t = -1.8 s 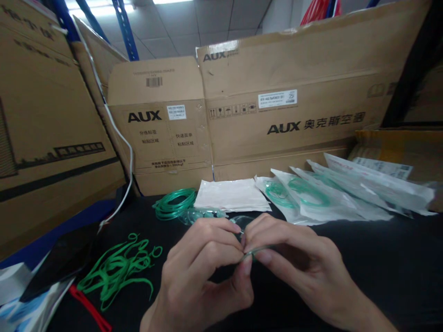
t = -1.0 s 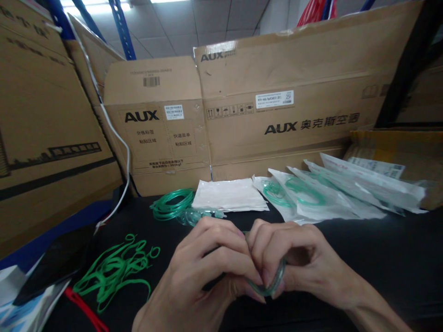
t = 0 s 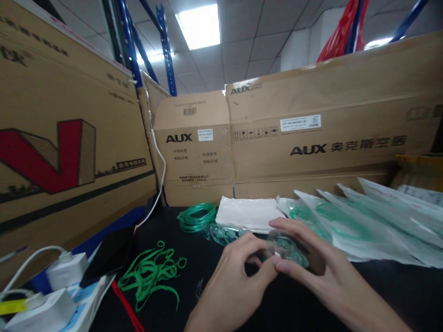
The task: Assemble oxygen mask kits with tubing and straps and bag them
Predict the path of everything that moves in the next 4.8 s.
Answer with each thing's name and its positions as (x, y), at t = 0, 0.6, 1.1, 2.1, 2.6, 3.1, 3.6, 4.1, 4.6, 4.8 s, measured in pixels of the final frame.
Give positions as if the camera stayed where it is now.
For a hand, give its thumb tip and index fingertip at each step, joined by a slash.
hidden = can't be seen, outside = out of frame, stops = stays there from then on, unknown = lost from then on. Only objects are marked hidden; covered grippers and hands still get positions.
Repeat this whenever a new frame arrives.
clear oxygen mask: (285, 249) (282, 250) (288, 249) (321, 259) (321, 272) (323, 276) (300, 249) (289, 242) (289, 238) (290, 236)
green elastic strap: hidden hidden (163, 266) (272, 266) (271, 285) (280, 284) (260, 266) (258, 267) (260, 268) (262, 268)
left hand: (280, 259)/(285, 260) (187, 256)/(182, 260) (152, 269)/(150, 273) (267, 264)/(266, 249) (265, 268)/(272, 274) (273, 297)/(282, 304) (275, 243)/(263, 244) (275, 237)/(263, 235) (273, 233)/(259, 232) (279, 237)/(262, 235)
right hand: (275, 256)/(271, 228) (275, 254)/(265, 239) (282, 249)/(272, 237) (311, 255)/(302, 241) (312, 273)/(304, 257) (311, 277)/(302, 264) (295, 245)/(294, 258) (285, 241)/(280, 249) (282, 240)/(281, 244) (284, 236)/(284, 240)

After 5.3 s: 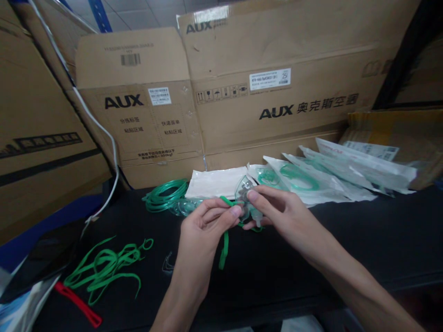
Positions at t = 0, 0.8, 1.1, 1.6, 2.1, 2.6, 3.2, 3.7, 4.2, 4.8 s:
clear oxygen mask: (248, 201) (244, 212) (238, 227) (228, 226) (220, 220) (230, 220) (275, 222) (265, 232) (259, 234) (253, 239)
green elastic strap: (226, 236) (229, 242) (228, 251) (216, 240) (217, 233) (226, 240) (251, 259) (246, 269) (247, 283) (234, 292)
left hand: (243, 207)/(231, 207) (236, 215)/(218, 200) (244, 229)/(245, 205) (232, 225)/(238, 213) (224, 219)/(228, 209) (236, 227)/(239, 211) (238, 238)/(245, 225) (243, 243)/(247, 235) (237, 217)/(249, 219) (236, 215)/(238, 209)
right hand: (243, 194)/(240, 197) (250, 204)/(249, 211) (247, 212)/(242, 222) (249, 209)/(250, 220) (267, 193)/(267, 203) (241, 219)/(235, 199) (268, 232)/(261, 222) (255, 237)/(252, 236) (254, 248)/(236, 230) (249, 262)/(227, 232)

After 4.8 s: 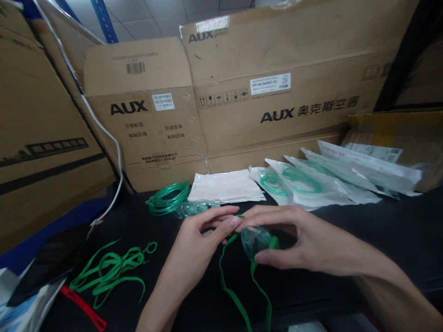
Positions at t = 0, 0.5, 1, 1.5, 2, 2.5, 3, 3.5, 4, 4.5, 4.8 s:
clear oxygen mask: (256, 242) (254, 239) (250, 221) (254, 208) (250, 213) (248, 224) (258, 245) (255, 241) (246, 246) (235, 244) (229, 242)
green elastic strap: (239, 295) (237, 294) (230, 292) (241, 249) (239, 234) (238, 240) (237, 246) (231, 234) (224, 234) (223, 225) (222, 222)
left hand: (239, 218)/(241, 212) (238, 221)/(236, 220) (227, 209)/(225, 206) (234, 216)/(233, 213) (233, 218)/(236, 217) (229, 218)/(237, 216) (237, 227)/(245, 224) (245, 228)/(246, 215) (243, 231)/(246, 221) (232, 227)/(235, 220) (228, 224)/(229, 218)
right hand: (253, 265)/(231, 235) (250, 261)/(237, 240) (247, 243)/(239, 219) (257, 217)/(254, 202) (242, 236)/(252, 207) (256, 217)/(241, 214) (241, 223)/(239, 228) (246, 216)/(246, 224) (247, 219)/(245, 232) (263, 205)/(262, 214) (275, 196)/(275, 204)

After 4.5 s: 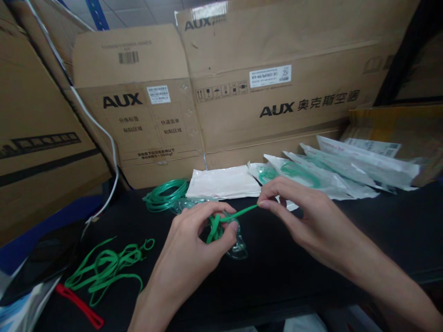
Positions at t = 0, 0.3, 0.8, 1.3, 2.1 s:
clear oxygen mask: (234, 240) (228, 238) (241, 229) (243, 199) (236, 203)
green elastic strap: (221, 221) (221, 218) (231, 219) (229, 204) (230, 214)
left hand: (231, 223)/(234, 216) (227, 220)/(228, 214) (237, 221)/(241, 220) (221, 198)/(222, 207) (238, 213)/(229, 191)
right hand: (262, 200)/(262, 210) (275, 191)/(275, 199) (250, 200)/(250, 193) (239, 209)/(239, 194) (233, 216)/(229, 190)

